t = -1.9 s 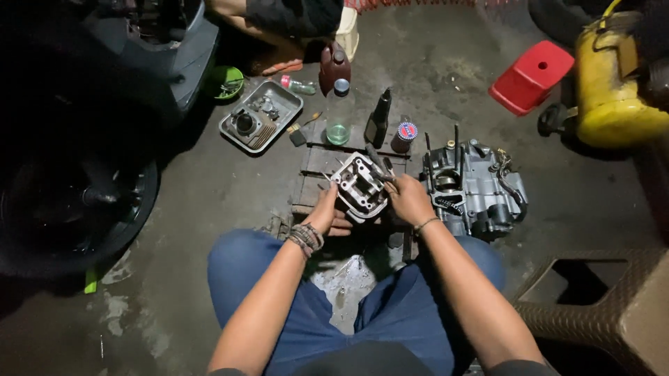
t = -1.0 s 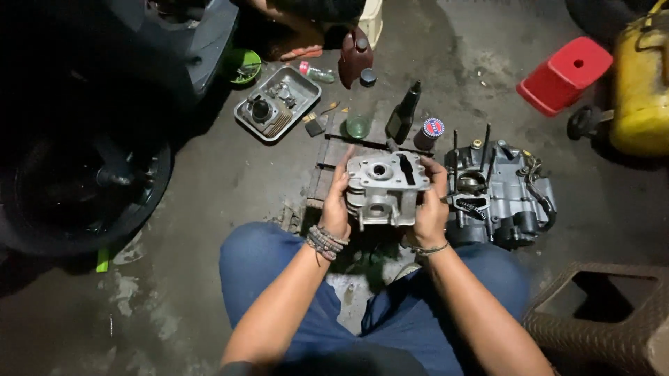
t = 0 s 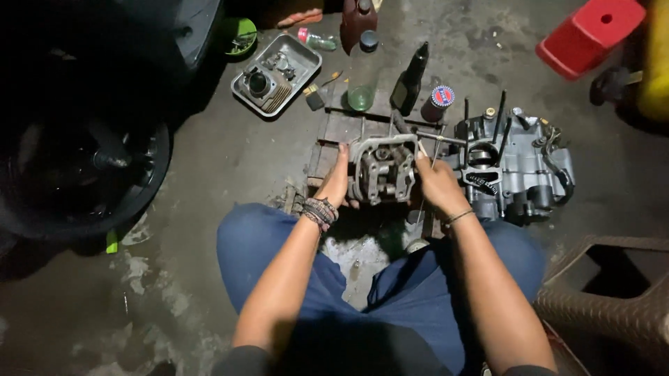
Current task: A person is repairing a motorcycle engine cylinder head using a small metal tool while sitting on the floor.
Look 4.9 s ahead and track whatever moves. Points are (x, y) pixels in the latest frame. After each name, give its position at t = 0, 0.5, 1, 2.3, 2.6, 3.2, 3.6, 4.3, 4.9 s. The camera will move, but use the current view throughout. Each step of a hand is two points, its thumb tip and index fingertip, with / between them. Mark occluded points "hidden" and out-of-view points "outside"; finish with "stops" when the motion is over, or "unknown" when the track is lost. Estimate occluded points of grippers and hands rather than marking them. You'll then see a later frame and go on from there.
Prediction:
silver engine cylinder head: (384, 170) (380, 163) (377, 166) (377, 169) (371, 170) stops
metal T-handle tool: (435, 142) (422, 154) (417, 158) (462, 164) (430, 181) (427, 186) (426, 192) (430, 187) (428, 187)
left hand: (345, 140)/(348, 150) (352, 149)/(347, 176) (353, 150)/(347, 166) (362, 153)/(363, 130) (359, 148)/(363, 132) (355, 139)/(359, 130) stops
right hand: (419, 157)/(419, 176) (414, 160)/(415, 179) (409, 166)/(414, 184) (418, 149)/(419, 148) (392, 165)/(394, 158) (394, 170)/(391, 170) (393, 173)/(391, 170) (395, 170)/(389, 165) (396, 166)/(388, 164)

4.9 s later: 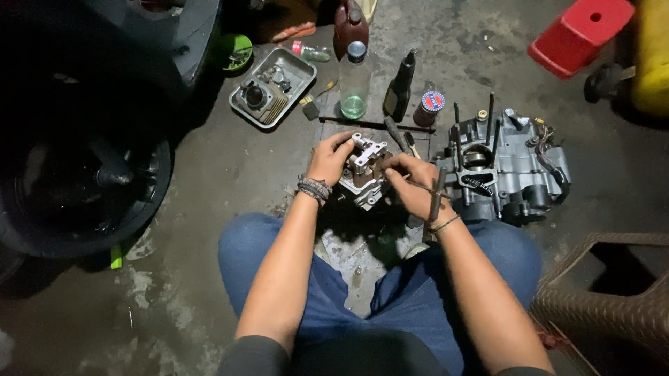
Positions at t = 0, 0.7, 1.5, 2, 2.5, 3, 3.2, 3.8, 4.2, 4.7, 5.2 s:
metal T-handle tool: (424, 188) (424, 192) (420, 201) (420, 199) (427, 193) (430, 186) (424, 191) (428, 186) (422, 192) stops

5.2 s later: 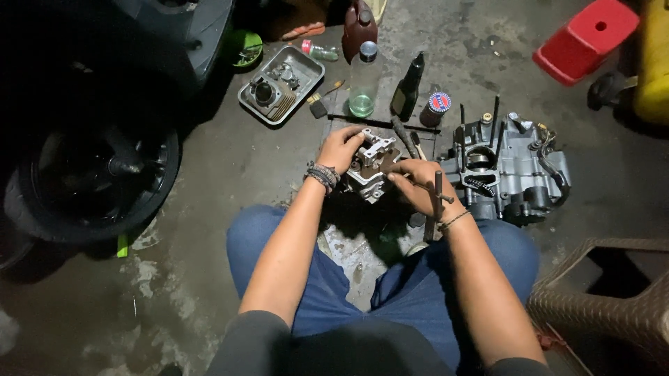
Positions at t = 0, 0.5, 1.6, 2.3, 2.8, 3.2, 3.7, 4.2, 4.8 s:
right hand: (394, 172)/(389, 170) (395, 178)/(387, 170) (395, 175)/(404, 183) (397, 168)/(389, 160) (393, 173)/(387, 169) (399, 165)/(394, 161) (394, 168)/(392, 160) (386, 172)/(389, 173) (390, 172)/(395, 174)

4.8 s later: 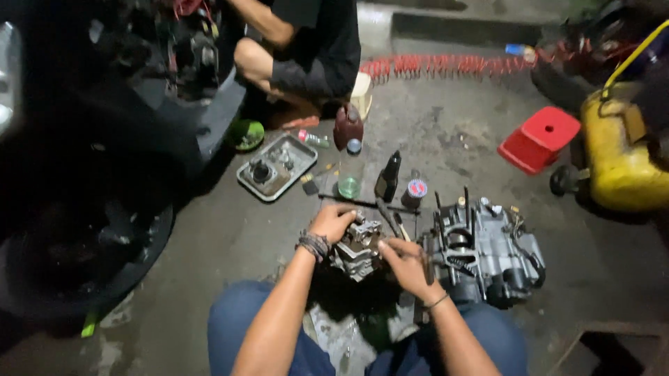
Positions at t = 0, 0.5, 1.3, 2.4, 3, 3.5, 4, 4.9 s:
metal T-handle tool: (418, 259) (405, 266) (415, 256) (412, 259) (407, 262) (405, 259) (408, 262) (416, 255)
right hand: (377, 245)/(381, 247) (376, 241)/(373, 232) (385, 236)/(380, 239) (388, 243)/(378, 246) (376, 243)/(368, 238) (379, 246)/(372, 233) (386, 240)/(380, 230) (390, 237)/(383, 233)

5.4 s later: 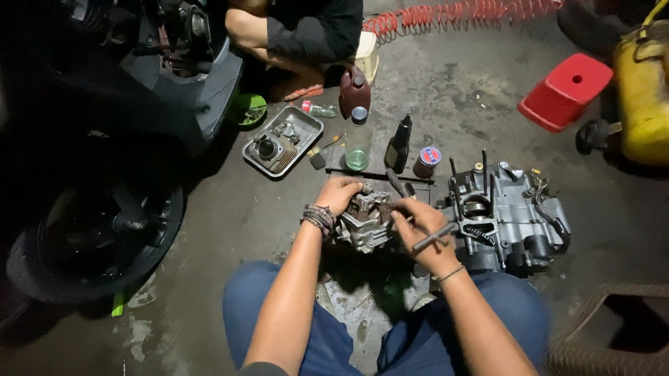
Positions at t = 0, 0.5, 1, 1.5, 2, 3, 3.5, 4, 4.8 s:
metal T-handle tool: (424, 231) (423, 235) (423, 223) (431, 220) (442, 220) (419, 217) (418, 225) stops
left hand: (361, 186)/(362, 187) (368, 193)/(365, 192) (367, 197)/(365, 191) (371, 195)/(370, 187) (370, 196)/(374, 179) (370, 197)/(379, 176) (366, 193)/(376, 176) (367, 191)/(376, 179) (369, 192)/(375, 182)
right hand: (397, 213)/(392, 209) (394, 222)/(389, 218) (400, 216)/(395, 209) (400, 213)/(394, 211) (415, 201)/(406, 198) (392, 198)/(389, 200) (388, 198)/(384, 201) (391, 203)/(388, 207) (392, 197)/(387, 202)

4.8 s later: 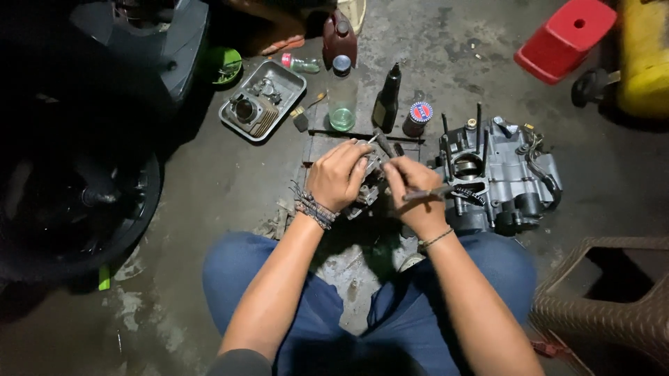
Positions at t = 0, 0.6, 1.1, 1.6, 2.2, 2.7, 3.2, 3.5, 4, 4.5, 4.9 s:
metal T-handle tool: (418, 191) (423, 182) (420, 194) (419, 189) (429, 196) (434, 193) (414, 204) (418, 199) (420, 200) (416, 201) (415, 204)
left hand: (364, 159)/(370, 147) (367, 156)/(374, 145) (366, 158)/(373, 146) (365, 158)/(372, 147) (350, 149)/(360, 142) (335, 142)/(348, 138) (362, 157)/(369, 149) (361, 157)/(367, 148) (364, 160)/(370, 150) stops
right hand: (389, 163)/(384, 169) (393, 165)/(386, 171) (388, 168)/(384, 175) (390, 166)/(385, 171) (387, 178)/(384, 176) (400, 173)/(394, 168) (380, 178)/(376, 175) (389, 176)/(381, 171) (394, 180)/(385, 176) (390, 184)/(381, 180) (388, 182)/(380, 181)

